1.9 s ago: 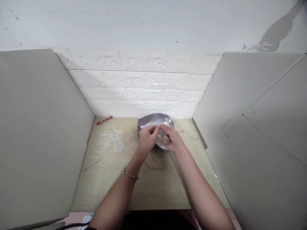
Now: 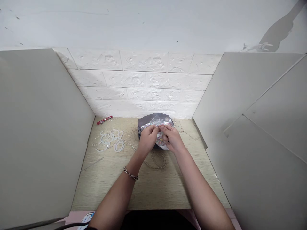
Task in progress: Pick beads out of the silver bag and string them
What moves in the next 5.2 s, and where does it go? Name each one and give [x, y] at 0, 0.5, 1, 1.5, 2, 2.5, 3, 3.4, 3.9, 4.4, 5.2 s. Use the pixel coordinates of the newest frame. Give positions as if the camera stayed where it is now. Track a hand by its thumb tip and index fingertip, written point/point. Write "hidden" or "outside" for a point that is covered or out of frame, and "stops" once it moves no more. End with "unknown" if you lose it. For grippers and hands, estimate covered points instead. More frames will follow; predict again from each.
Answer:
thin beading string: [159, 129] [159, 129] [160, 129] [163, 129] [164, 129] [166, 133] [161, 133] [162, 131] [162, 130] [159, 128] [162, 127]
left hand: [158, 128]/[161, 132] [159, 128]/[161, 132] [160, 129]/[160, 132] [165, 130]/[166, 135] [164, 129]/[167, 131] [167, 135]/[167, 133] [160, 134]/[159, 135] [162, 132]/[162, 131] [161, 133]/[162, 131] [160, 127]/[158, 128] [162, 128]/[161, 127]
right hand: [162, 127]/[160, 127] [161, 127]/[160, 127] [163, 126]/[162, 128] [166, 125]/[164, 127] [170, 125]/[168, 125] [174, 124]/[165, 121] [172, 124]/[159, 122] [170, 123]/[158, 122] [163, 124]/[154, 124] [160, 126]/[161, 131] [163, 126]/[165, 129]

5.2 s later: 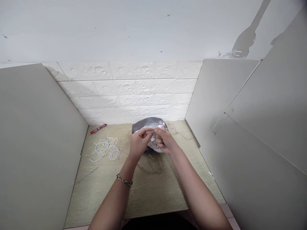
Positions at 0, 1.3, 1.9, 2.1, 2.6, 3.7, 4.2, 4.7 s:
left hand: [154, 132]/[153, 131] [151, 132]/[153, 132] [151, 134]/[152, 137] [151, 134]/[152, 136] [151, 134]/[152, 135] [154, 132]/[157, 133] [153, 131]/[154, 138] unknown

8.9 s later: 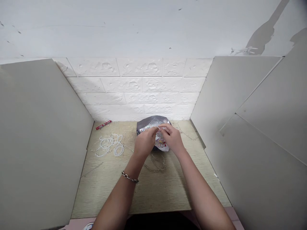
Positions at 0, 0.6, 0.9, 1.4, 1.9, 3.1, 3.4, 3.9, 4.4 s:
left hand: [156, 131]/[158, 129] [156, 132]/[158, 129] [157, 131]/[160, 130] [158, 129]/[161, 131] [158, 130]/[160, 133] [158, 130]/[159, 134] [159, 129]/[161, 135] [158, 129]/[161, 134] [157, 129]/[159, 133]

